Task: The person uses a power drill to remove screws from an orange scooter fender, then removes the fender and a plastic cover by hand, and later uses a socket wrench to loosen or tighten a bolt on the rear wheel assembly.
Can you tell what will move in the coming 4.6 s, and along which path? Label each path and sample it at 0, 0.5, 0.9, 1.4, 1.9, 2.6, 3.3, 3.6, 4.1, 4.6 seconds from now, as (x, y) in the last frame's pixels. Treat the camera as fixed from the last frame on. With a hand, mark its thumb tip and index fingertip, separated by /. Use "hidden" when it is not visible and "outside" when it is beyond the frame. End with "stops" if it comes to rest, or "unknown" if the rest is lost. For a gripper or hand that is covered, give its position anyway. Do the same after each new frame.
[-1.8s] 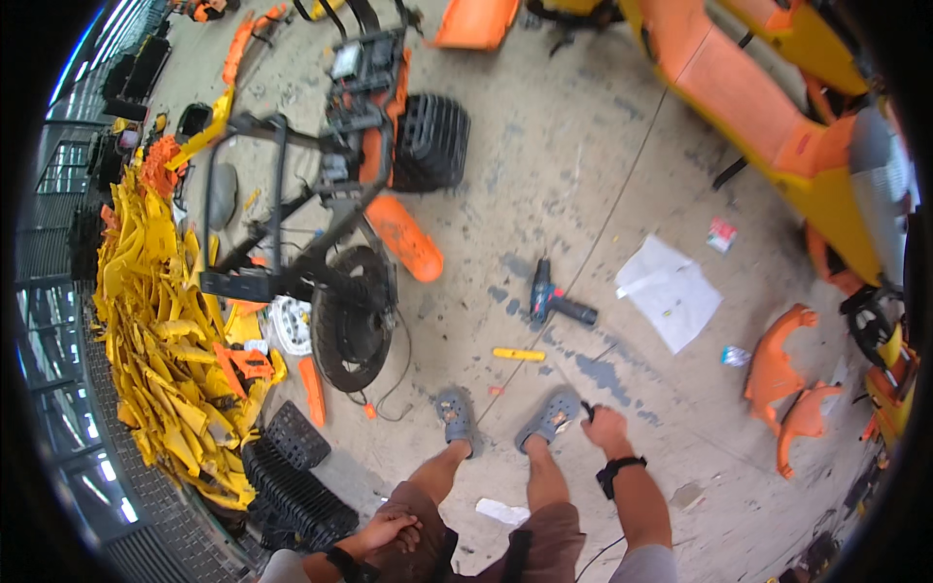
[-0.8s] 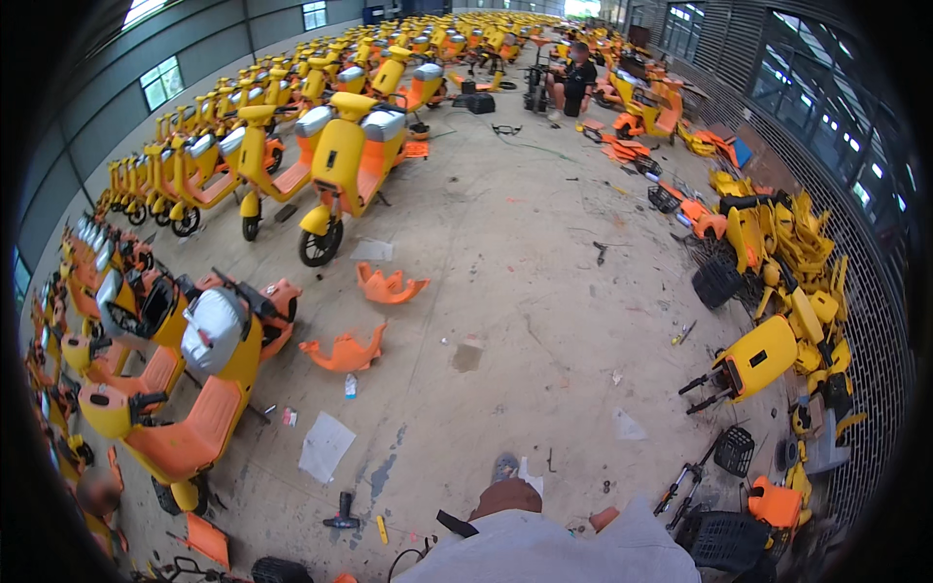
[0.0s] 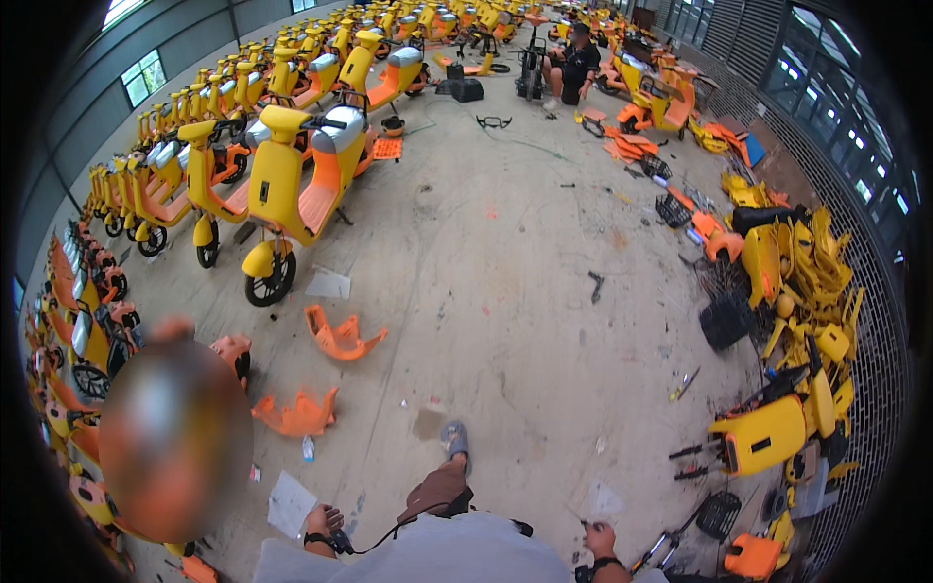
black-handled screwdriver: (580, 520) (610, 418) (609, 301) (590, 227) (570, 170) (567, 98) (560, 72) (556, 68) hidden hidden
small dark socket: hidden hidden hidden hidden hidden hidden hidden hidden (525, 92) (507, 104)
left hand: (327, 505)/(332, 507) (354, 341)/(358, 346) (413, 282)/(415, 291) (444, 228)/(446, 234) (445, 168)/(446, 175) (471, 117)/(473, 120) (474, 98)/(474, 103) (510, 100)/(512, 100) (538, 99)/(538, 105) (597, 131)/(595, 132)
right hand: (587, 526)/(592, 526) (604, 414)/(610, 420) (608, 300)/(615, 304) (595, 226)/(597, 232) (573, 169)/(577, 174) (570, 96)/(574, 98) (560, 72)/(562, 74) (555, 67)/(557, 69) (527, 91)/(524, 93) (508, 94)/(511, 94)

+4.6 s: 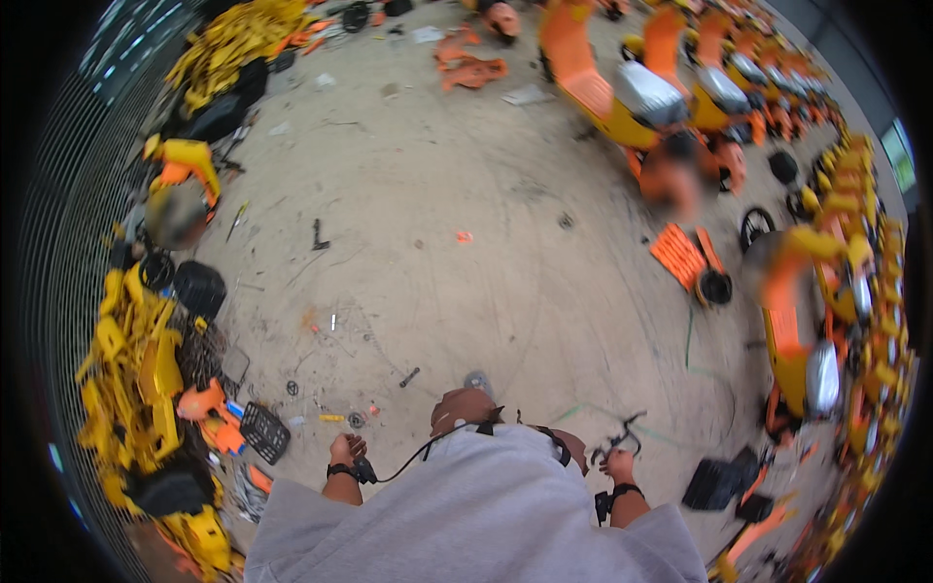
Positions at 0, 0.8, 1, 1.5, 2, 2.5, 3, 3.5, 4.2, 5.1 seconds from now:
small dark socket: (586, 419) (553, 235) (533, 185) (459, 132) (400, 95) (390, 78) (369, 51) (362, 50) (368, 13) (352, 8)
left hand: (349, 435)/(354, 435) (361, 373)/(367, 372) (345, 316)/(351, 316) (314, 258)/(319, 257) (273, 197)/(277, 197) (270, 156)/(275, 160) (263, 124)/(266, 126) (261, 98)/(264, 100) (281, 57)/(284, 61) (276, 44)/(277, 46)
right hand: (609, 447)/(603, 457) (549, 244)/(545, 243) (531, 197)/(527, 195) (462, 139)/(462, 144) (397, 97)/(398, 102) (387, 79)/(388, 83) (366, 52)/(368, 56) (358, 51)/(360, 54) (365, 13)/(366, 16) (349, 8)/(350, 11)

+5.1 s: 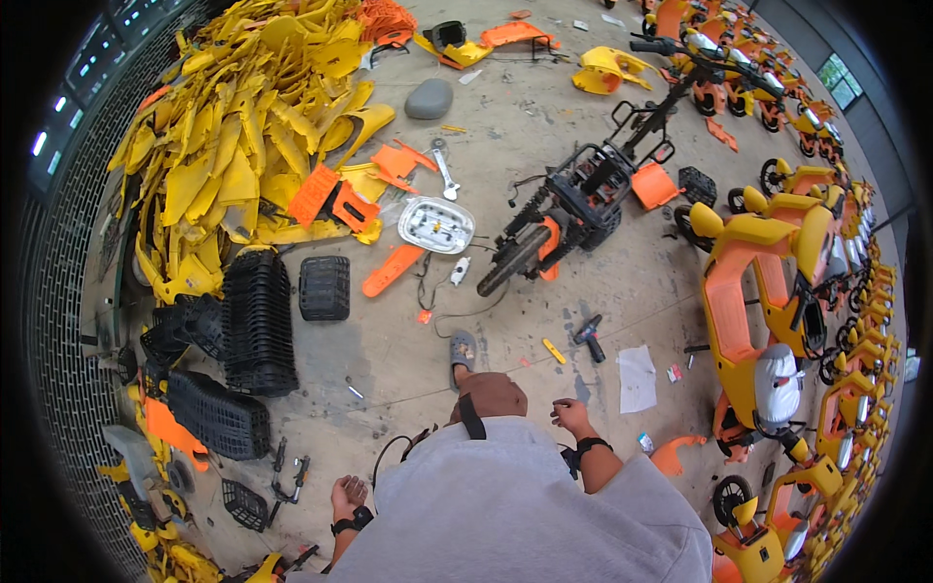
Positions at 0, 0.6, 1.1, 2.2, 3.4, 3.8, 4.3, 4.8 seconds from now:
small dark socket: (561, 405) (541, 349) (498, 339) hidden hidden hidden hidden hidden
left hand: (343, 478)/(348, 477) (304, 401)/(312, 403) (278, 364)/(284, 366) (260, 346)/(266, 349) (268, 189)/(273, 195) (269, 190)/(274, 197) (281, 181)/(286, 188) (310, 140)/(314, 147)
right hand: (556, 408)/(553, 405) (534, 350)/(530, 350) (492, 340)/(491, 343) (457, 300)/(457, 303) (449, 245)/(448, 249) (441, 252)/(440, 256) (447, 215)/(446, 221) (460, 178)/(459, 184)

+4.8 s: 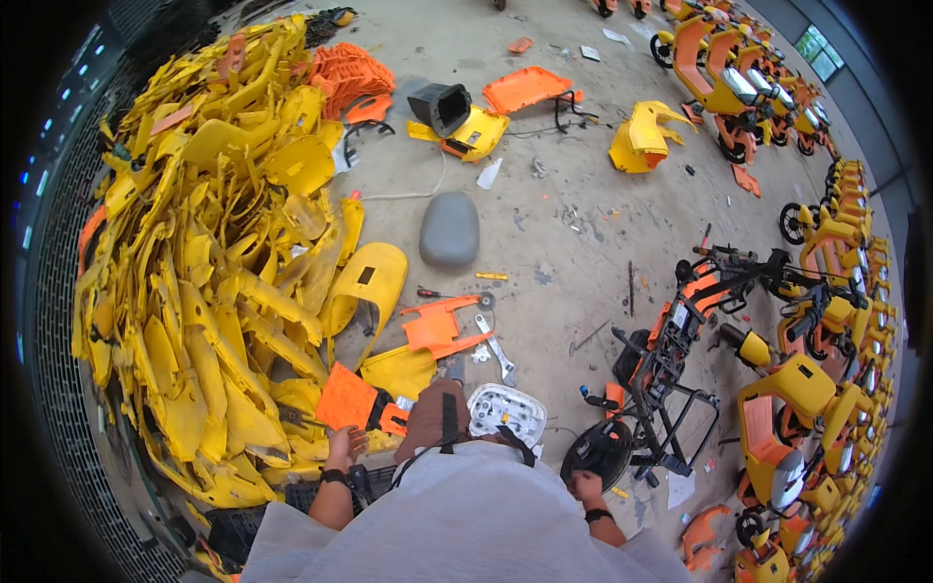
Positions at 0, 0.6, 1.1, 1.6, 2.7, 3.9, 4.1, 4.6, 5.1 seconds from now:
left hand: (349, 426)/(356, 427) (327, 384)/(334, 385) (365, 415)/(371, 416) (427, 341)/(429, 346) unknown
right hand: (575, 471)/(571, 472) (593, 441)/(590, 441) (618, 362)/(614, 368) (630, 353)/(627, 357) (598, 295)/(594, 299) (536, 316)/(534, 320) (553, 301)/(550, 306) (561, 292)/(556, 295) (415, 243)/(412, 249)

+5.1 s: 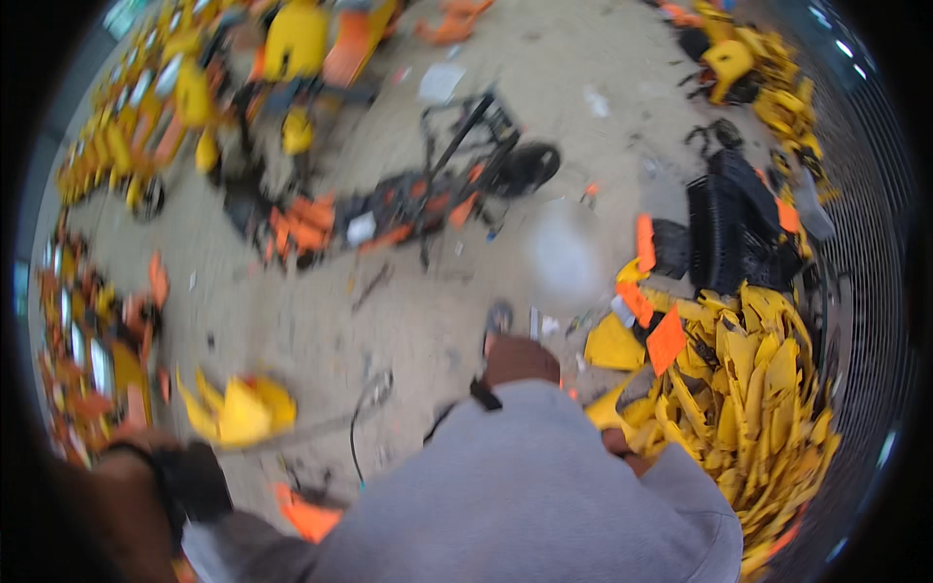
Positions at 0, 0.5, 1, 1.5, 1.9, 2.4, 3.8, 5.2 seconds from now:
red-handled ratchet wrench: hidden hidden hidden hidden hidden hidden (346, 0) (565, 36)
left hand: outside/(182, 547) outside outside outside outside outside (360, 1)/(354, 7) (568, 30)/(571, 28)
right hand: (599, 444)/(600, 440) (607, 331)/(604, 332) (631, 315)/(627, 320) (667, 234)/(664, 240) (682, 181)/(680, 186) (648, 86)/(646, 91) outside outside

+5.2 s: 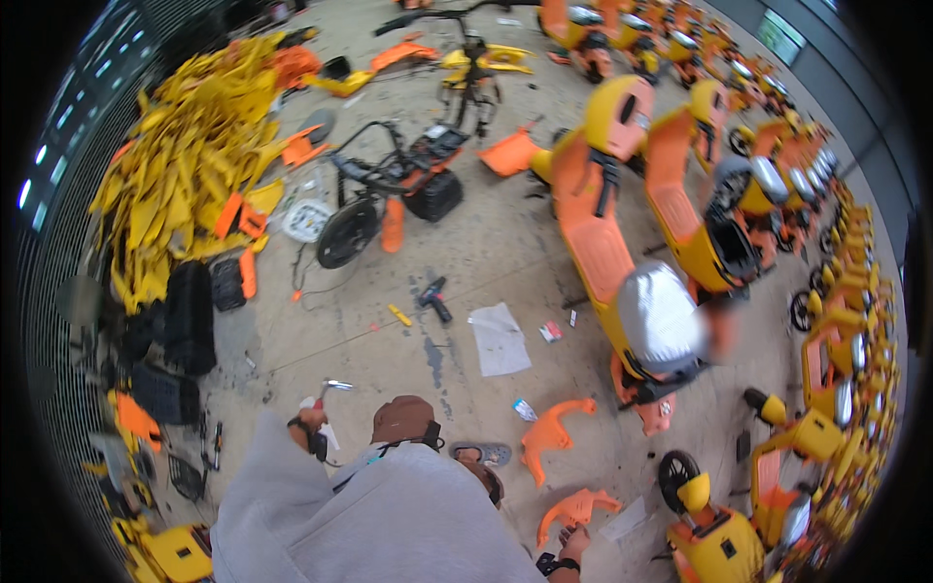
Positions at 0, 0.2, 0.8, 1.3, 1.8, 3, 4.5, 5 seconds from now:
red-handled ratchet wrench: (322, 398) (261, 439) (262, 294) (382, 290) (354, 363) (372, 269) (366, 280) (368, 281)
left hand: (324, 422)/(318, 424) (279, 451)/(273, 454) (259, 325)/(250, 330) (294, 233)/(290, 240) (353, 159)/(357, 154) (359, 158)/(370, 156) (356, 151)/(348, 157) (356, 149)/(348, 155)
right hand: (580, 522)/(577, 522) (551, 470)/(549, 472) (282, 306)/(284, 320) (376, 291)/(379, 296) (352, 360)/(350, 362) (363, 271)/(368, 275) (350, 286)/(357, 290) (351, 288)/(355, 291)

